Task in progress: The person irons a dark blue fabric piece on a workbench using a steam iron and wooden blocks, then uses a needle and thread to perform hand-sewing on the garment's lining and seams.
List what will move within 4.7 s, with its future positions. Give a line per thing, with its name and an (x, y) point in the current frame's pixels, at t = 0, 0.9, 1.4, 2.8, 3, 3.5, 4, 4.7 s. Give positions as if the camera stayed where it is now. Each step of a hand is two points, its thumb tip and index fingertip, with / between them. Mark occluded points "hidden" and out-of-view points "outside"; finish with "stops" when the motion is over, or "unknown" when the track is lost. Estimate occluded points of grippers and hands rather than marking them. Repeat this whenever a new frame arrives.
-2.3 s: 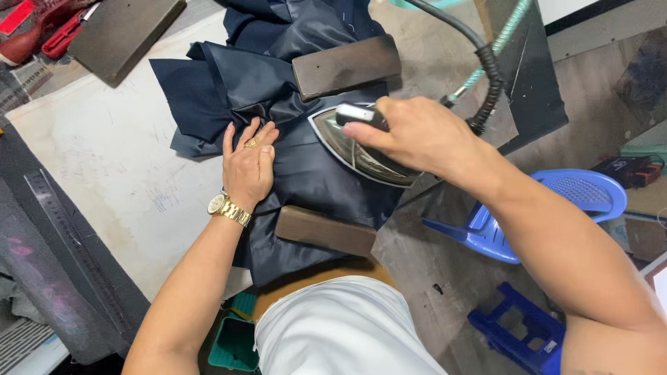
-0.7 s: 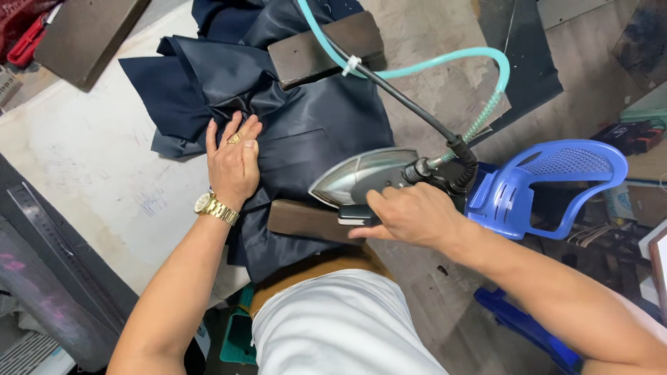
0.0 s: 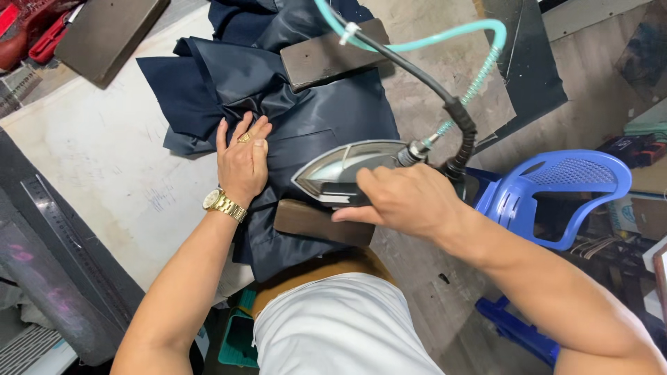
steam iron: (360, 177) (360, 180) (378, 192) (430, 80) (347, 141) (339, 130) (462, 87) (465, 80)
right hand: (339, 222)/(377, 193) (342, 232)/(372, 203) (360, 247)/(390, 220) (429, 48)/(448, 63) (332, 121)/(370, 115) (292, 100)/(338, 98) (466, 28)/(487, 71) (316, 240)/(313, 224)

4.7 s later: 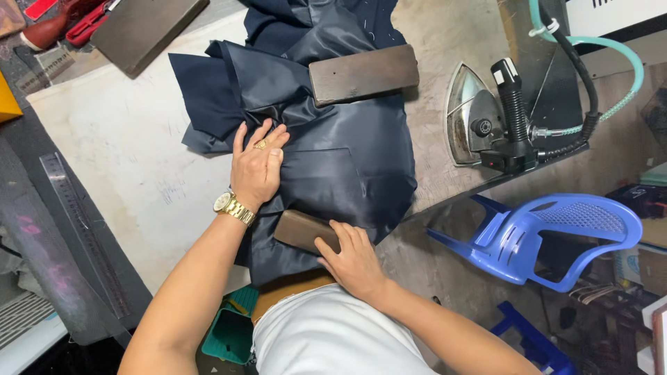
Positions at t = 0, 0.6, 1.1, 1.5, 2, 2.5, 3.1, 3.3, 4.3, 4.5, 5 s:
steam iron: (488, 120) (488, 120) (488, 120) (488, 120) (488, 120) (488, 120) (488, 120) (488, 120) (488, 120) (488, 120) (514, 168)
wide wooden block: (149, 27) (149, 27) (135, 25) (277, 131) (337, 189) (367, 163) (355, 143) stops
left hand: (276, 149)/(289, 135) (275, 150)/(285, 136) (264, 143)/(275, 131) (273, 150)/(279, 138) (277, 150)/(288, 135) (278, 150)/(290, 137) (274, 174)/(274, 161) (282, 196)/(281, 186) (297, 197)/(282, 195) (292, 192)/(278, 194) (293, 192)/(280, 196)
right hand: (318, 254)/(318, 238) (262, 185)/(262, 173) (167, 39)/(130, 11) (277, 160)/(271, 131) (329, 208)/(319, 186) (364, 186)/(354, 161) (349, 168)/(348, 136) (355, 175)/(357, 163) (486, 161)/(515, 148) (488, 159)/(505, 141) (534, 144)/(539, 165)

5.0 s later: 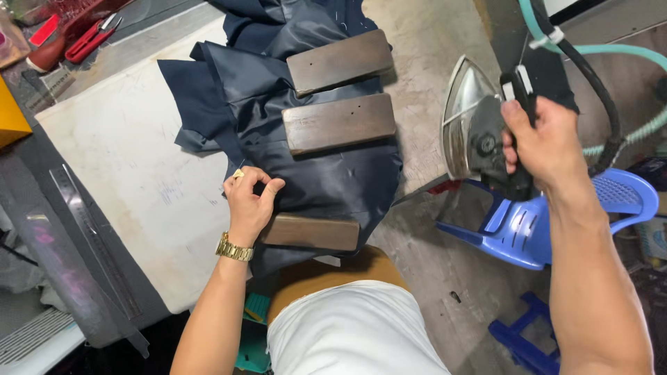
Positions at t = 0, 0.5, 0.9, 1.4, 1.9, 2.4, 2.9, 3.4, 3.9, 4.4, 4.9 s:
steam iron: (488, 130) (370, 186) (370, 184) (354, 188) (434, 212) (470, 90) (480, 88) stops
wide wooden block: (339, 124) (339, 124) (339, 124) (339, 124) (339, 124) (339, 124) (357, 165) (342, 192) (323, 182) (364, 154) (353, 182)
right hand: (502, 103)/(510, 123) (348, 209)/(382, 197) (348, 217)/(384, 198) (328, 227)/(364, 203) (451, 209)/(433, 202) (462, 59)/(485, 31) (344, 188)/(341, 165) (322, 214)/(327, 195) (304, 203)/(313, 184) (345, 177)/(355, 156) (333, 202)/(332, 184)

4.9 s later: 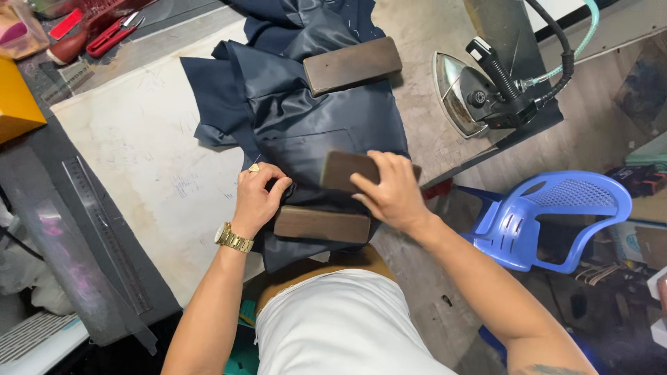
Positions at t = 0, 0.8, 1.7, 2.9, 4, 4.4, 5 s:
steam iron: (479, 94) (479, 94) outside outside stops
dark blue lined jacket: (318, 120) (318, 120) (318, 120) (318, 120) (322, 90) (311, 84) (295, 87)
wide wooden block: (352, 66) (352, 66) (369, 57) (105, 155) (109, 170) stops
narrow wooden block: (322, 225) (276, 215) (200, 203) hidden hidden hidden hidden
wide wooden block: (370, 174) (443, 145) (446, 135) (456, 84) (471, 80) stops
left hand: (292, 179)/(284, 182) (275, 235)/(261, 216) (353, 63)/(357, 32) (138, 182)/(71, 151) (264, 131)/(259, 140) (274, 121)/(242, 113) (280, 127)/(275, 124)
right hand: (352, 192)/(352, 174) (447, 132)/(455, 124) outside (438, 97)/(452, 77) (337, 174)/(327, 172) (298, 174)/(299, 162) (358, 131)/(361, 139)

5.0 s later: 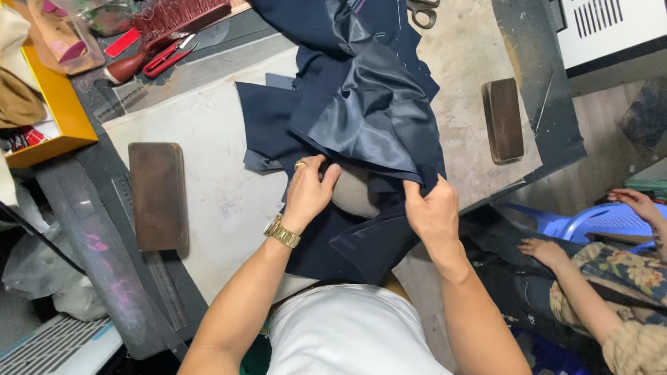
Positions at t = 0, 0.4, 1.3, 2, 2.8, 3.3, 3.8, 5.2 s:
dark blue lined jacket: (360, 135) (366, 140) (404, 124) (383, 108) (400, 150) (386, 129) (379, 135) (275, 76)
wide wooden block: (157, 196) (157, 196) (157, 196) (157, 196) (157, 196) (152, 185) (95, 216) hidden
grey tailor's pressing ham: (354, 193) (354, 193) outside outside hidden hidden hidden outside
left hand: (334, 165)/(326, 159) (345, 182)/(319, 174) outside outside (245, 191)/(229, 169) (186, 207)/(116, 187) (128, 237)/(45, 223) (168, 236)/(162, 232)
right hand: (413, 177)/(414, 183) (449, 184)/(449, 184) (518, 97)/(533, 73) (454, 120)/(480, 132) (533, 202)/(551, 219) (470, 146)/(474, 150) (459, 177)/(484, 196) unknown

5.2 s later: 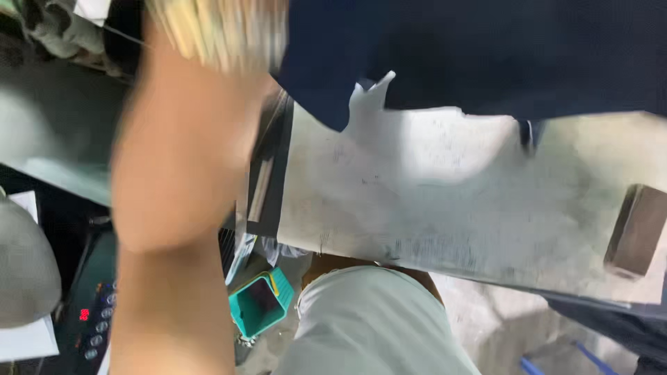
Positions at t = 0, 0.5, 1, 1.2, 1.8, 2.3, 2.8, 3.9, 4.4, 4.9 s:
dark blue lined jacket: (459, 57) (402, 160) (402, 157) (396, 159) (416, 160) (418, 155) (408, 160) (389, 155) stops
left hand: (341, 105)/(338, 102) (337, 220)/(318, 227) (360, 139)/(358, 124) (319, 139)/(319, 141) (377, 72)/(375, 41) (307, 103)/(301, 102) (286, 180)/(279, 178) (241, 152)/(248, 158) (254, 180)/(253, 175) (279, 192)/(274, 180)

